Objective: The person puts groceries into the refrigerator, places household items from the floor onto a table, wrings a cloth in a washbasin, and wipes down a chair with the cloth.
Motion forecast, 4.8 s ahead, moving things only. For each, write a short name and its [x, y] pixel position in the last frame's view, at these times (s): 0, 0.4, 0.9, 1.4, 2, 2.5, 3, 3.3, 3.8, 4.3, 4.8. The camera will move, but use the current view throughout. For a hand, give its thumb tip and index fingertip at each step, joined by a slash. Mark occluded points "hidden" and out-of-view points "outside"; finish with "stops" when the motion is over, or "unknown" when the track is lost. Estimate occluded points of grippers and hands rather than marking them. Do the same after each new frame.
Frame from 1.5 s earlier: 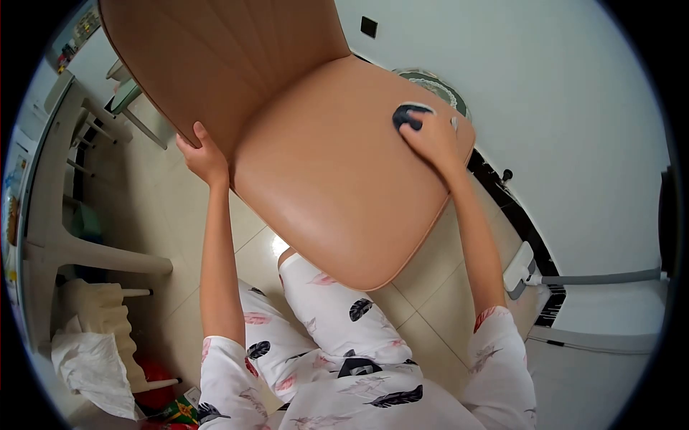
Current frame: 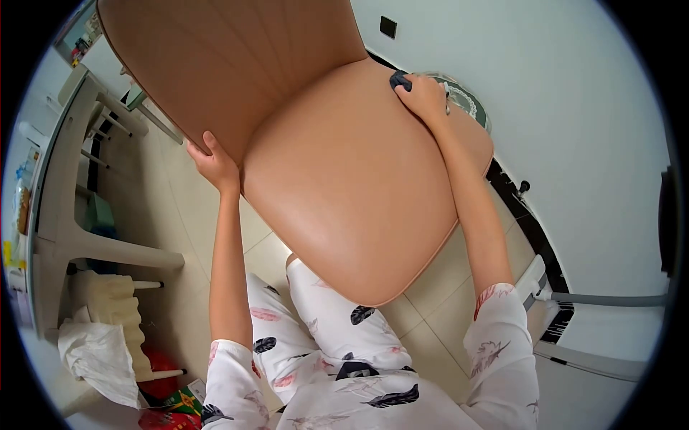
dark blue cloth with white trim: [405, 83] [412, 167] [462, 265] [479, 126] [426, 243] [462, 174] [436, 91] [445, 111] [423, 256] [408, 60] [399, 77]
right hand: [400, 88]/[404, 79] [402, 185]/[408, 167] [480, 251]/[476, 245] [479, 130]/[486, 125] [419, 262]/[429, 250] [477, 150]/[473, 149] [434, 98]/[439, 87] [439, 122]/[445, 113] [423, 283]/[420, 265] [406, 53]/[407, 53] [356, 64]/[366, 62]

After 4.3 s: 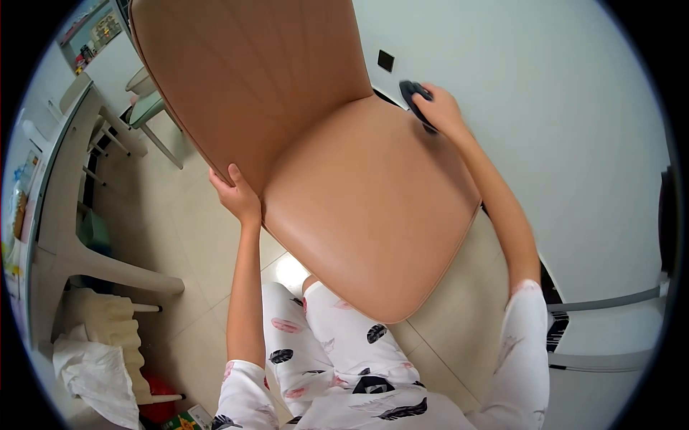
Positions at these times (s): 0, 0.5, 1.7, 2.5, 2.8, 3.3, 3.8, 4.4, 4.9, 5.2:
dark blue cloth with white trim: [417, 102] [403, 115] [298, 206] [202, 74] [247, 146] [273, 174] [273, 177] outside outside outside
left hand: [233, 165]/[215, 161] [233, 165]/[217, 161] [234, 166]/[221, 162] [235, 169]/[223, 163] [234, 168]/[221, 162] [224, 165]/[206, 157] outside outside outside/[137, 0] outside
right hand: [416, 97]/[416, 95] [365, 102]/[374, 101] [298, 186]/[298, 191] [207, 94]/[210, 83] [249, 159]/[250, 147] [266, 197]/[264, 185] [267, 193]/[265, 175] outside outside outside

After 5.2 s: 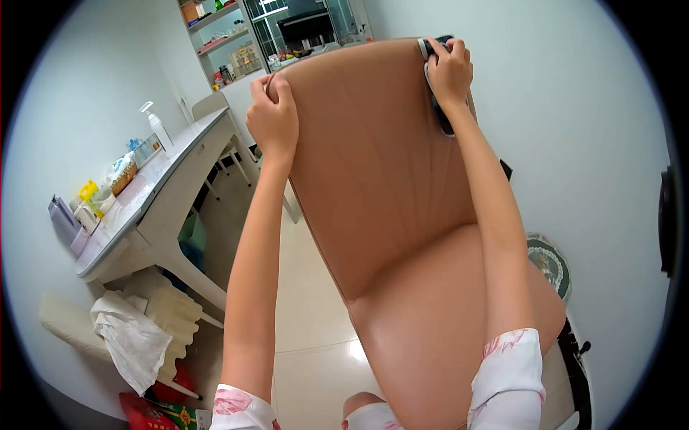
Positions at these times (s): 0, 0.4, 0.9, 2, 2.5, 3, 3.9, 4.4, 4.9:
dark blue cloth with white trim: [438, 73] [434, 111] [432, 221] [402, 297] [478, 248] [467, 247] [388, 323] [471, 253] [468, 248]
right hand: [434, 55]/[430, 42] [431, 104]/[430, 84] [424, 229]/[428, 207] [360, 302]/[360, 300] [484, 219]/[488, 221] [439, 230]/[443, 230] [344, 340]/[345, 337] [471, 217]/[474, 218] [440, 232]/[441, 231]

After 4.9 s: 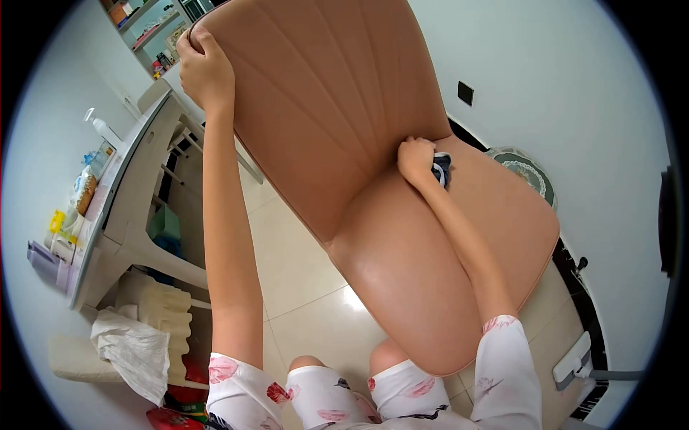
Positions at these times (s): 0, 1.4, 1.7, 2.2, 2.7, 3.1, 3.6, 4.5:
dark blue cloth with white trim: [439, 167] [457, 164] [446, 161] [378, 219] [354, 253] [308, 114] [212, 38] [382, 26]
right hand: [405, 154]/[407, 153] [427, 140]/[429, 140] [415, 146]/[415, 145] [339, 223]/[339, 219] [320, 281]/[320, 278] [311, 72]/[292, 64] [197, 36]/[193, 25] outside

